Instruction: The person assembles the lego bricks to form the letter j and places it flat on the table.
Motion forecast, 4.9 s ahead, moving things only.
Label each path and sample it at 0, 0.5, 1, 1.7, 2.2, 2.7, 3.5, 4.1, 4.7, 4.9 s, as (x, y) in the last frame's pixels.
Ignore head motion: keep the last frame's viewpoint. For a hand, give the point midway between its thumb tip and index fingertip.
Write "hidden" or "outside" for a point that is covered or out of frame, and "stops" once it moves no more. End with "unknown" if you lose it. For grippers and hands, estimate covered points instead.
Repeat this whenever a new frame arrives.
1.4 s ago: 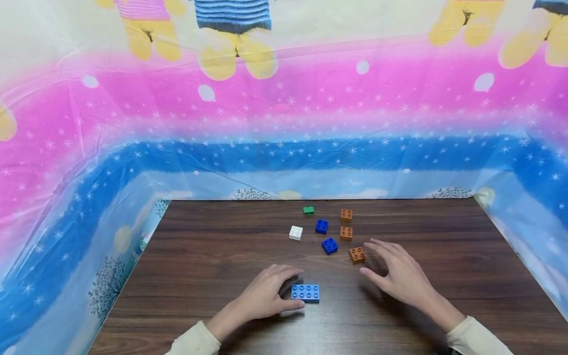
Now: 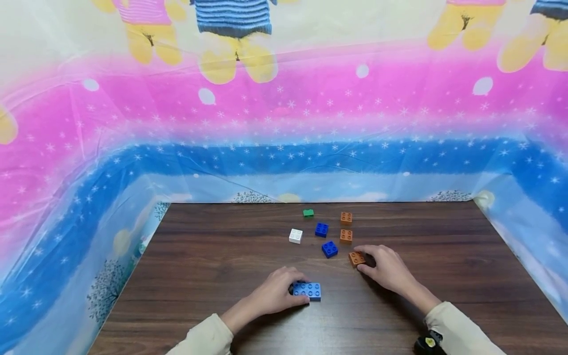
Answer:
light blue long lego brick: (307, 291) (307, 279) stops
orange square lego brick: (357, 258) (357, 258) (354, 256) (340, 257) (331, 264) (324, 270) stops
left hand: (304, 285) (305, 273) stops
right hand: (347, 254) (347, 254) (345, 252) (331, 254) (322, 260) (314, 266) stops

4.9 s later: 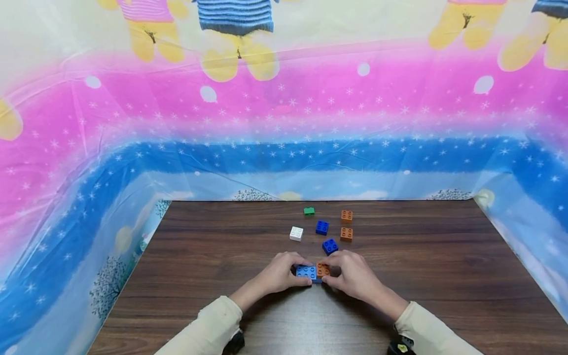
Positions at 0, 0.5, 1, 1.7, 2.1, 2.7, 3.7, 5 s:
left hand: (307, 269) (307, 268) (306, 269) (306, 269) (306, 269) (303, 264) (292, 228) (294, 233)

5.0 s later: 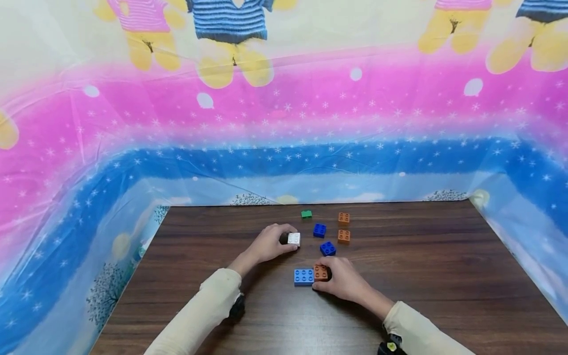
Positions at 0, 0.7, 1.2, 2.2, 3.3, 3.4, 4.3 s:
white square lego brick: (294, 239) (290, 244) (291, 257) (293, 271) stops
left hand: (292, 236) (289, 241) (290, 253) (293, 268) stops

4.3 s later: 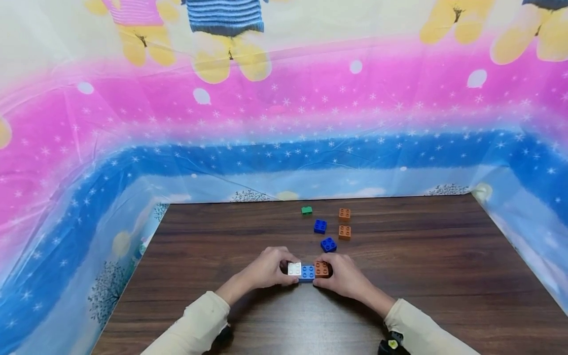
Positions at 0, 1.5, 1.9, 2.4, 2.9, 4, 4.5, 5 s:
left hand: (294, 267) (306, 266) (311, 267) stops
right hand: (307, 269) (319, 265) (329, 255) (327, 244) (321, 243) stops

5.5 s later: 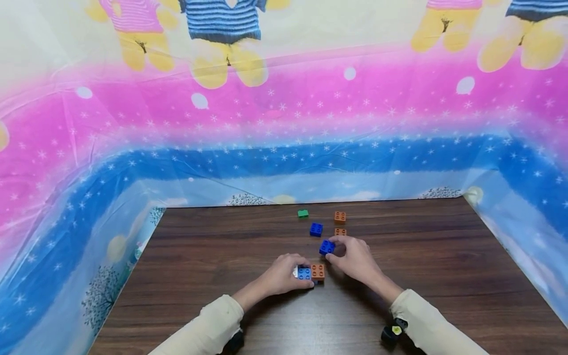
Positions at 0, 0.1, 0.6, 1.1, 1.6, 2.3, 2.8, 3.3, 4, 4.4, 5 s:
dark blue square lego brick: (328, 248) (327, 248) (327, 248) (324, 253) (320, 259) (318, 266) stops
right hand: (320, 245) (321, 245) (320, 246) (316, 250) (314, 257) (311, 261) stops

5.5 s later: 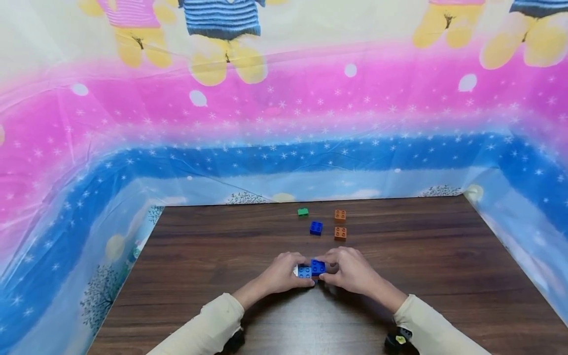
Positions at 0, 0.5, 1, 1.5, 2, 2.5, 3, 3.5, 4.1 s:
right hand: (310, 263) (310, 263) (310, 261) (322, 243) (330, 232) stops

